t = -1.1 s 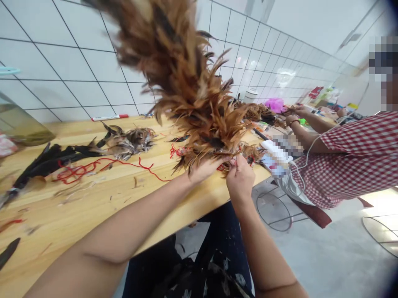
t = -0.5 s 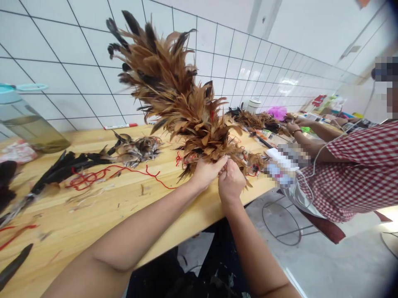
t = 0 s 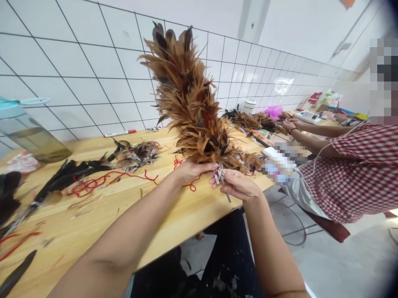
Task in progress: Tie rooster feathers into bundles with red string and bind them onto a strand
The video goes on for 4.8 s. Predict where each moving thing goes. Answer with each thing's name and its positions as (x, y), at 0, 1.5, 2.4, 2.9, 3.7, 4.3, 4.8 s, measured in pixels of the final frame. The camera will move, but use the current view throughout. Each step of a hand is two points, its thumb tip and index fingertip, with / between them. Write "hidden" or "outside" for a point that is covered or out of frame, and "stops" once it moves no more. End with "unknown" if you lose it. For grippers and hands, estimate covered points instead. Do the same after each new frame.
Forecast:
long brown feather duster: (188, 103) (243, 115) (273, 110) (259, 109) (217, 111) (213, 116) (209, 112)
small brown feather bundle: hidden hidden (214, 156) (190, 163) (173, 141) (152, 115) (204, 157)
long red string: (146, 176) (149, 176) (152, 176) (135, 174) (148, 179) (151, 179) (144, 175)
left hand: (220, 166)/(215, 176) (220, 169)/(220, 172) (210, 166)/(216, 164) (181, 164)/(187, 164) unknown
right hand: (225, 175)/(215, 178) (229, 159)/(226, 164) (255, 169)/(251, 174) (246, 169)/(244, 174) (214, 163)/(214, 170) (208, 164)/(209, 169) (209, 171)/(215, 171)

